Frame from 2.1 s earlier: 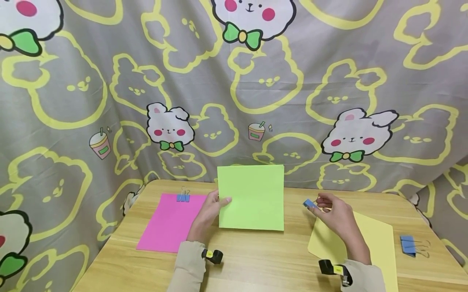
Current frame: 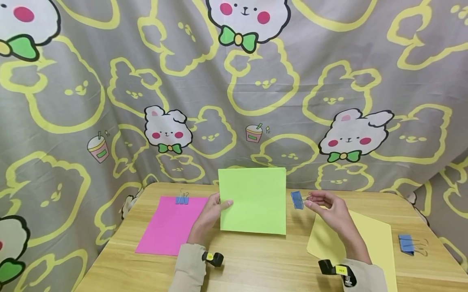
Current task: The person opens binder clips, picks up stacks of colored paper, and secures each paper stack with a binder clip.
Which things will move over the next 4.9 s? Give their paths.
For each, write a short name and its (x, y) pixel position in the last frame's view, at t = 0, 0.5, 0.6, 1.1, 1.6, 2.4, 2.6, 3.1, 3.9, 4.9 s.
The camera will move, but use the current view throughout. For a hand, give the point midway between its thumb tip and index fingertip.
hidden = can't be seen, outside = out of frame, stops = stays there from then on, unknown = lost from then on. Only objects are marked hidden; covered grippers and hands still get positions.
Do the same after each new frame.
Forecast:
green paper stack: (253, 200) (255, 198) (255, 198) (256, 198) (259, 197) (262, 199) (263, 199) (263, 199) (263, 199) (267, 215)
left hand: (234, 199) (236, 198) (236, 198) (237, 197) (239, 197) stops

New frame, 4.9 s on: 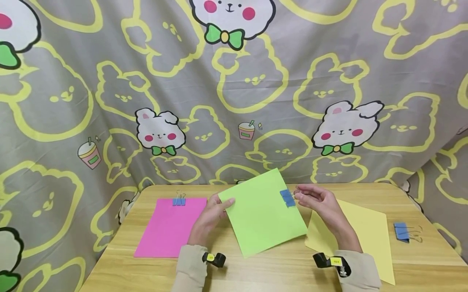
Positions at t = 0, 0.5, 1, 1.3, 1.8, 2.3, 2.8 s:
green paper stack: (263, 212) (262, 218) (258, 234) (257, 240) (252, 240) (248, 230) (245, 222)
blue binder clip: (288, 198) (283, 202) (277, 209) (272, 214) (266, 210) (253, 199) (245, 194)
left hand: (237, 198) (229, 202) (236, 212) (243, 213) (241, 204) (227, 200) (222, 200)
right hand: (299, 192) (292, 197) (284, 203) (278, 206) (283, 201) (321, 195) (355, 196)

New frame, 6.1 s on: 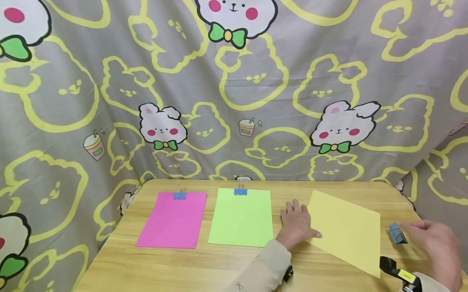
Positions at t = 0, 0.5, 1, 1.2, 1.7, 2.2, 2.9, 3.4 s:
yellow paper stack: (345, 229) (327, 231) (325, 232) (326, 231) (327, 235) (316, 211) (268, 183) (251, 189)
blue binder clip: hidden (396, 233) (394, 231) (394, 230) (393, 228) (392, 224) (376, 224) (374, 221)
left hand: (315, 225) (302, 221) (304, 224) (305, 224) (299, 218) (293, 196) (249, 184) (236, 192)

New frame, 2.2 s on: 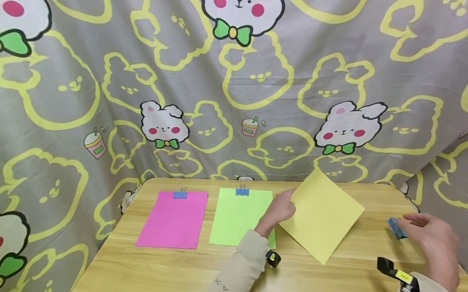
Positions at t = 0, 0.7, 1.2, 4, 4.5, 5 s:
yellow paper stack: (321, 214) (273, 184) (255, 190) (252, 194) (252, 194) (250, 190)
blue binder clip: (397, 228) (381, 227) (379, 225) hidden hidden (365, 225)
left hand: (297, 198) (252, 184) (238, 192) (235, 195) stops
right hand: (407, 223) (385, 217) (382, 216) unknown

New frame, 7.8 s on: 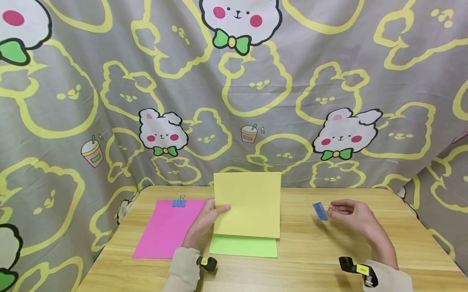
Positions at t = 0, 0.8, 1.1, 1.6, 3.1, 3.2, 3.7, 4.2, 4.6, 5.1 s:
blue binder clip: (320, 211) (310, 201) (309, 200) (305, 199) (295, 200) (294, 200) (291, 201) (288, 201) stops
right hand: (332, 210) (324, 201) (323, 200) (319, 199) (309, 200) (308, 200) (305, 201) (301, 201) stops

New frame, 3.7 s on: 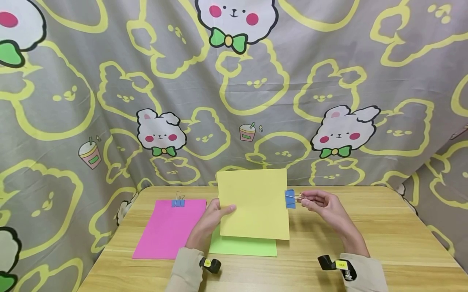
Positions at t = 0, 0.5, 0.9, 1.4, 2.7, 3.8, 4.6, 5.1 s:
yellow paper stack: (253, 204) (254, 204) (254, 204) (254, 203) (254, 203) (259, 207) (274, 222) (286, 239)
blue binder clip: (290, 199) (287, 199) (286, 199) (285, 199) (285, 200) (288, 200) (297, 202) (297, 209)
left hand: (237, 205) (238, 205) (238, 205) (238, 205) (237, 205) (240, 207) (243, 211) (254, 223)

